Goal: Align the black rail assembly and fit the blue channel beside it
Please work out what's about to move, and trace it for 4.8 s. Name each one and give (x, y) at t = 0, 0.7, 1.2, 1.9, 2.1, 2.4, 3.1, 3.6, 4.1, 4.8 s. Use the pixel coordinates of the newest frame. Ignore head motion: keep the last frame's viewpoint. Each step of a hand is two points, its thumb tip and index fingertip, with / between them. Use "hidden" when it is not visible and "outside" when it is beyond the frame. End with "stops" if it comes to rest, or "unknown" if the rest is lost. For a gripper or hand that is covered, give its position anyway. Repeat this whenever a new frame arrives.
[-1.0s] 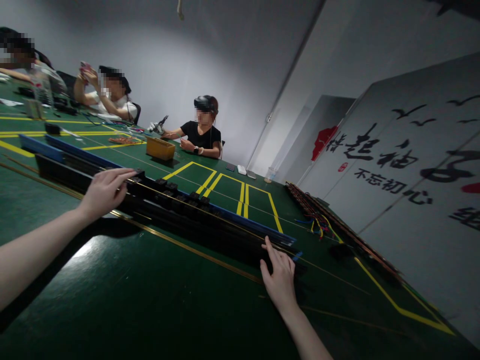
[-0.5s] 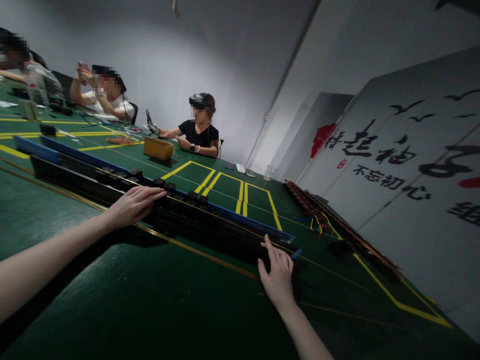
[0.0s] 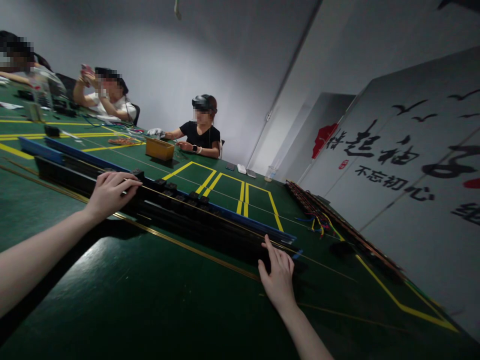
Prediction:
thin brass strip: (169, 196) (165, 196) (160, 193) (156, 191) (154, 190) (153, 191) (151, 190) (149, 188) (147, 187) (143, 187)
left hand: (137, 186)/(139, 185) (150, 190)/(152, 190) (141, 189)/(146, 183) (138, 188)/(142, 185) (144, 195)/(152, 186) (149, 198)/(159, 192) (151, 203)/(164, 195) (148, 200)/(158, 191) (140, 189)/(142, 187) (148, 197)/(155, 192)

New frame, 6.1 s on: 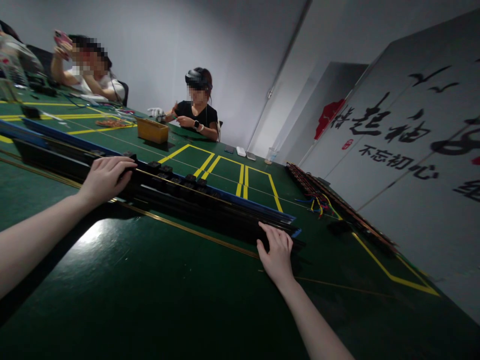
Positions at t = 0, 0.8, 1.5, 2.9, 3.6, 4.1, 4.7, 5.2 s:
thin brass strip: hidden hidden (153, 217) (152, 214) (149, 205) (151, 203) (152, 190) (154, 190)
left hand: (131, 172)/(135, 167) (132, 171)/(134, 170) (133, 171)/(134, 171) (134, 173)/(138, 165) (146, 187)/(147, 168) (146, 194)/(150, 169) (90, 159)/(72, 138) (96, 159)/(89, 148)
right hand: (260, 239)/(259, 223) (260, 239)/(259, 223) (249, 247)/(240, 241) (244, 246)/(244, 250) (257, 239)/(256, 236) (267, 234)/(268, 232) (279, 234)/(284, 225) (264, 236)/(271, 220)

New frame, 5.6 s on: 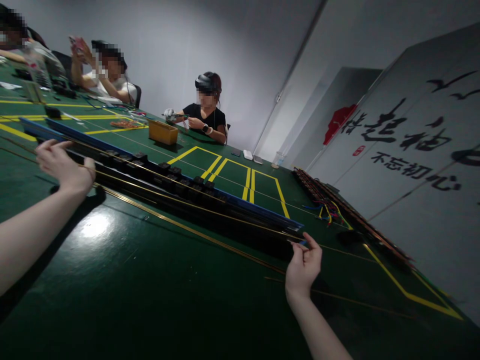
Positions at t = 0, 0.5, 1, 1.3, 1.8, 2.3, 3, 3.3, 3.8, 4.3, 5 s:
thin brass strip: (161, 193) (159, 198) (162, 189) (163, 188) (166, 191) (171, 193) (176, 190) (180, 184) (197, 208) (206, 200) (214, 193)
left hand: (96, 161)/(70, 145) (77, 156)/(47, 145) (91, 155)/(79, 146) (88, 152)/(75, 145) (98, 152)/(78, 145) unknown
right hand: (296, 241)/(305, 234) (293, 244)/(297, 236) (274, 242)/(272, 229) (269, 242)/(266, 232) (268, 242)/(264, 231) (258, 248)/(254, 234) (268, 243)/(273, 223) (270, 243)/(287, 221) (266, 245)/(267, 225) (274, 242)/(270, 233) (279, 241)/(280, 232)

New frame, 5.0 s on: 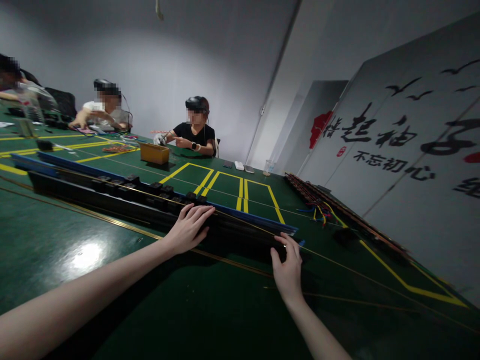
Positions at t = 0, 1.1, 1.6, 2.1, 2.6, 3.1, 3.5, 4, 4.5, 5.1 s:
left hand: (206, 226)/(217, 208) (207, 225)/(217, 211) (206, 224)/(217, 212) (206, 225)/(217, 211) (206, 225)/(217, 212) (206, 225)/(218, 212) (204, 225)/(216, 210) (200, 218)/(210, 209) (199, 216)/(206, 209) (198, 216)/(205, 208)
right hand: (275, 247)/(275, 239) (274, 248)/(277, 235) (277, 247)/(279, 235) (277, 246)/(279, 235) (278, 246)/(277, 236) (279, 246)/(278, 237) (275, 247)/(275, 235) (271, 247)/(273, 232) (265, 249)/(269, 230) (262, 251)/(266, 229)

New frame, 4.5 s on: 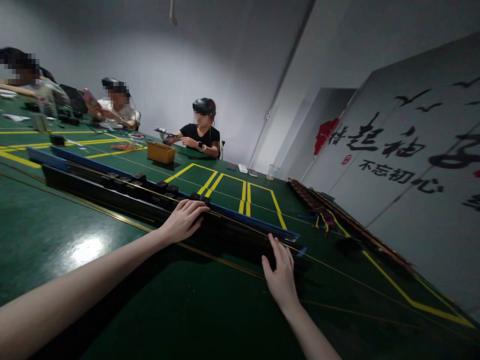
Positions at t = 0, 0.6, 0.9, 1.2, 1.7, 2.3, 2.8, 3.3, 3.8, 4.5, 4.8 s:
thin brass strip: (204, 208) (203, 208) (201, 207) (200, 207) (195, 206) (195, 207) (191, 205) (189, 204) (185, 202) stops
left hand: (201, 217)/(209, 210) (200, 217)/(207, 209) (200, 217)/(207, 210) (196, 216)/(205, 208) (187, 211)/(198, 206) (183, 210)/(192, 204) (177, 207)/(185, 203) (173, 205)/(182, 201) (165, 210)/(177, 198) (161, 204)/(168, 193) (159, 204)/(168, 194)
right hand: (265, 254)/(269, 234) (262, 255)/(267, 234) (277, 251)/(281, 239) (272, 252)/(280, 237) (275, 252)/(278, 239) (268, 254)/(273, 236) (274, 252)/(278, 237) (265, 254)/(271, 234) (273, 251)/(280, 237) (270, 252)/(274, 236) (267, 253)/(273, 235)

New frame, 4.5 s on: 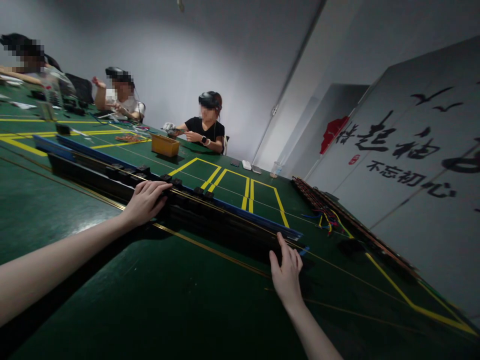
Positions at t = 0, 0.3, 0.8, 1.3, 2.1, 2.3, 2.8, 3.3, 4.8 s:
thin brass strip: (187, 197) (186, 195) (185, 194) (183, 192) (178, 190) (175, 189) (174, 190) stops
left hand: (165, 197)/(172, 186) (163, 196)/(172, 187) (154, 190)/(160, 184) (143, 190)/(153, 179) (137, 180)/(140, 175) (137, 179)/(140, 175) (137, 178)/(142, 175) stops
right hand: (273, 250)/(278, 233) (269, 250)/(276, 233) (269, 250)/(278, 232) (276, 250)/(279, 236) (272, 250)/(277, 232) (283, 248)/(285, 237) (281, 248)/(283, 237) (279, 245)/(282, 233) (285, 244)/(285, 232)

